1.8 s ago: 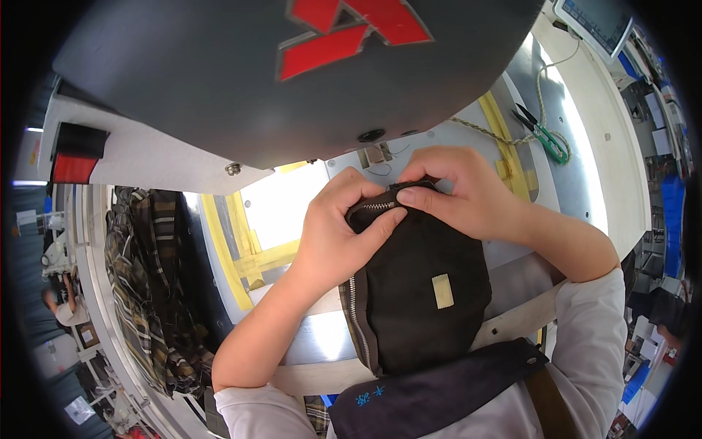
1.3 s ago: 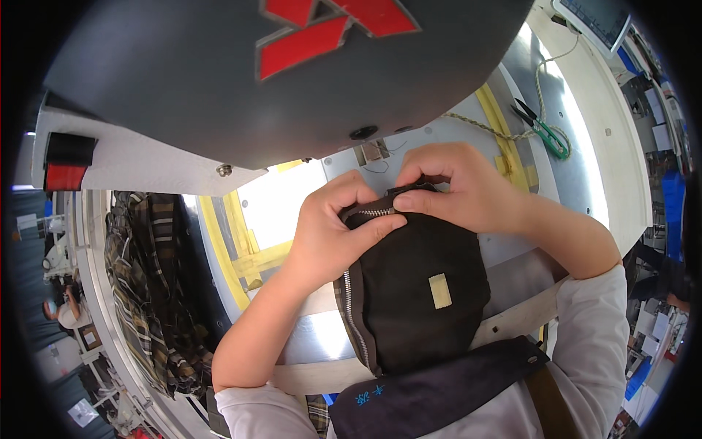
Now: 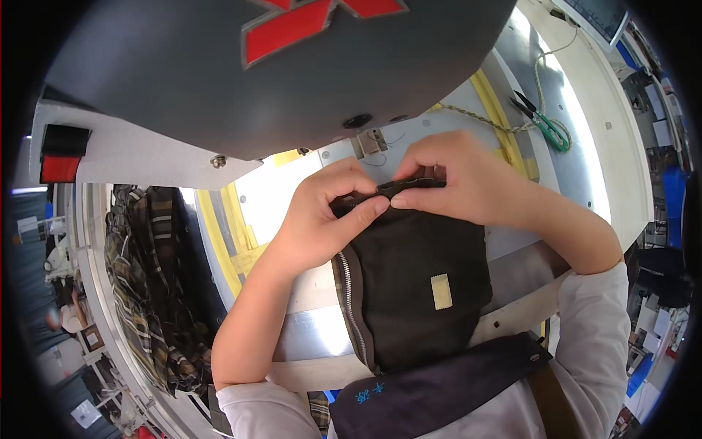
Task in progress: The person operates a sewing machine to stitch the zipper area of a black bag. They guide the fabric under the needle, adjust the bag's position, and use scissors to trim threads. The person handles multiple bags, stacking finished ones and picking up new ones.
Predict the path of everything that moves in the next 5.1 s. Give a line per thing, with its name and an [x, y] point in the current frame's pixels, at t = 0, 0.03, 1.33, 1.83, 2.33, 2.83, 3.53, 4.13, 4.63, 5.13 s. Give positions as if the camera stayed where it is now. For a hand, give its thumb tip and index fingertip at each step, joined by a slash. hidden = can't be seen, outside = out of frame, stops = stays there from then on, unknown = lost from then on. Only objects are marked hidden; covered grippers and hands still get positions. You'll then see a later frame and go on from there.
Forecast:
black zippered bag: [415, 280] [415, 279] [413, 273] [412, 274] [413, 271] [415, 272] [414, 270] [415, 263] [413, 242] [416, 244]
left hand: [384, 207]/[371, 207] [384, 206]/[371, 207] [383, 200]/[374, 191] [379, 191]/[372, 194] [379, 186]/[370, 187] [379, 187]/[371, 191] [382, 199]/[371, 194] [358, 172]/[349, 175] [345, 145]/[335, 144] [343, 157]/[355, 145]
right hand: [405, 201]/[407, 188] [404, 198]/[407, 186] [395, 182]/[402, 177] [394, 184]/[399, 180] [392, 181]/[397, 166] [398, 195]/[398, 175] [393, 183]/[398, 174] [391, 159]/[398, 153] [386, 129]/[389, 123] [384, 133]/[388, 125]

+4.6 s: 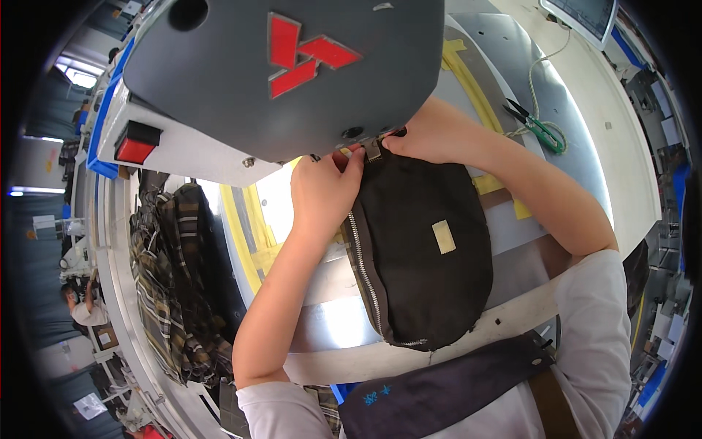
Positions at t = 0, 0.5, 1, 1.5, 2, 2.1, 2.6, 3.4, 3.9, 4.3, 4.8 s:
left hand: [355, 155]/[347, 156] [353, 166]/[364, 155] [349, 184]/[372, 162] [349, 181]/[371, 164] [351, 190]/[380, 163] [352, 191]/[381, 164] [355, 187]/[382, 160] [358, 187]/[383, 159] [358, 191]/[384, 162] [349, 184]/[370, 161] [355, 178]/[372, 160]
right hand: [391, 141]/[395, 135] [389, 144]/[394, 137] [390, 149]/[394, 142] [390, 151]/[393, 142] [389, 142]/[390, 131] [387, 138]/[388, 127] [390, 128]/[392, 119] [406, 150]/[407, 143] [413, 167]/[405, 156] [413, 169]/[406, 159] [410, 167]/[401, 154]

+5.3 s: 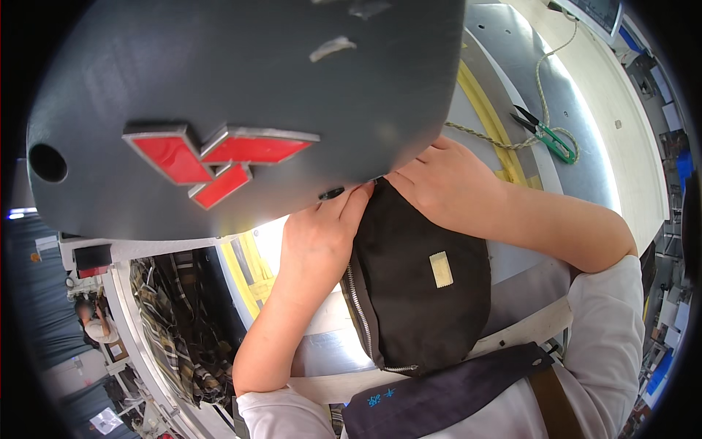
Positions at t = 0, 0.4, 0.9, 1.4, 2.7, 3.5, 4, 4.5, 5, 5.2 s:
left hand: [350, 204]/[364, 186] [340, 209]/[364, 186] [347, 211]/[364, 189] [352, 216]/[377, 185] [348, 210]/[363, 188] [345, 217]/[364, 189] [346, 217]/[365, 189] [347, 216]/[366, 186] stops

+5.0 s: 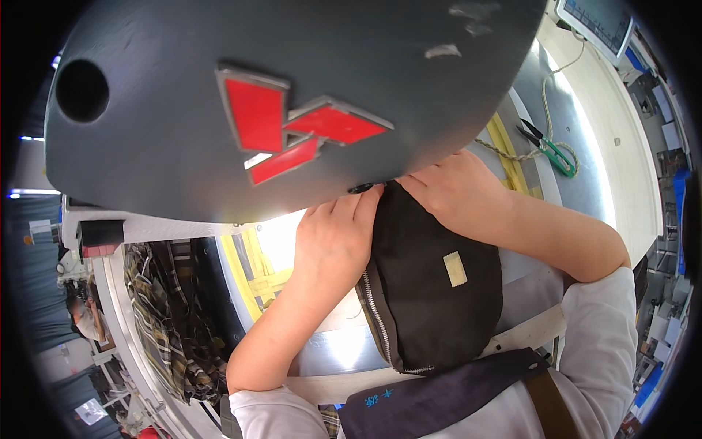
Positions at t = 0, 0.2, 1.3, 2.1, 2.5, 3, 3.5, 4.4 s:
black zippered bag: [430, 275] [431, 275] [430, 274] [428, 260] [430, 265] [429, 276] [430, 276] [427, 268]
left hand: [354, 216]/[373, 188] [354, 211]/[374, 188] [353, 212]/[373, 189] [351, 200]/[366, 174] [353, 201]/[369, 175] [355, 215]/[374, 189] [355, 218]/[374, 191] [351, 207]/[369, 180]
right hand: [420, 192]/[408, 173] [421, 193]/[411, 175] [420, 192]/[415, 180] [414, 171]/[403, 158] [414, 174]/[404, 159] [418, 190]/[405, 168] [424, 194]/[415, 180] [420, 181]/[415, 171]

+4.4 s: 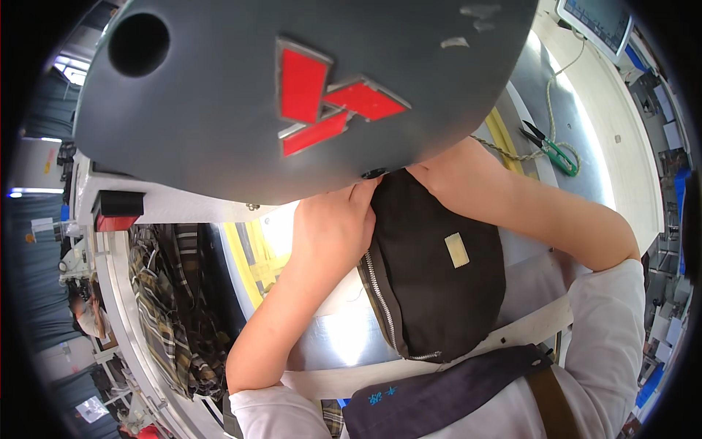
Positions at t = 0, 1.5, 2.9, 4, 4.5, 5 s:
black zippered bag: [432, 260] [426, 328] [409, 341] [422, 317] stops
green-handled thread scissors: [551, 148] [551, 148] [418, 231] [453, 217] stops
left hand: [358, 200]/[376, 174] [396, 282]/[402, 259] [399, 313]/[398, 298] [400, 262]/[396, 246] stops
right hand: [425, 176]/[420, 166] [456, 280]/[446, 279] [414, 248]/[427, 233] [418, 238]/[431, 244] stops

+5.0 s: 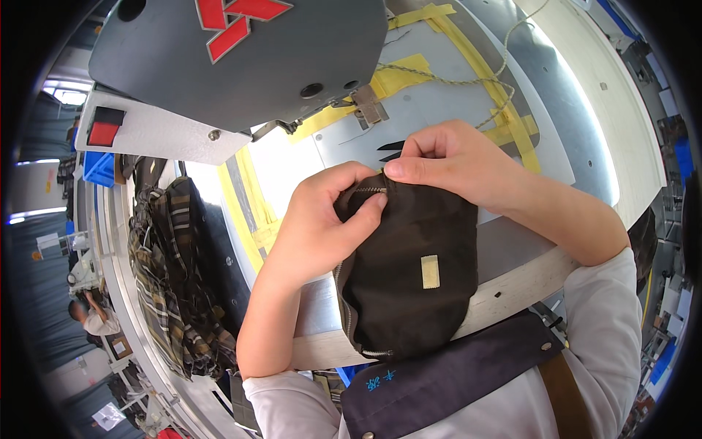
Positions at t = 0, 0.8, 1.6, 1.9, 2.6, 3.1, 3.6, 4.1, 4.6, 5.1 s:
black zippered bag: [408, 266] [417, 256] [395, 235] [405, 257] [457, 159] [457, 157] [459, 158] [460, 157] [458, 154] [443, 171]
green-handled thread scissors: [415, 148] [415, 148] [454, 136] [435, 117] [434, 198] [433, 196] [434, 196] [433, 196] [431, 189] [463, 191]
left hand: [376, 203]/[376, 189] [379, 187]/[374, 181] [308, 209]/[300, 194] [318, 212]/[308, 213] [382, 199]/[380, 187] [384, 202]/[379, 192] [387, 203]/[382, 190] [385, 206]/[380, 193] [387, 201]/[381, 190] [369, 181]/[368, 181]
right hand: [384, 169]/[406, 187] [391, 169]/[394, 163] [438, 142]/[427, 127] [449, 128]/[441, 117] [418, 203]/[427, 206] [412, 210]/[434, 205] [413, 210]/[434, 204] [412, 210]/[435, 205] [411, 200]/[434, 199] [430, 206]/[454, 204]

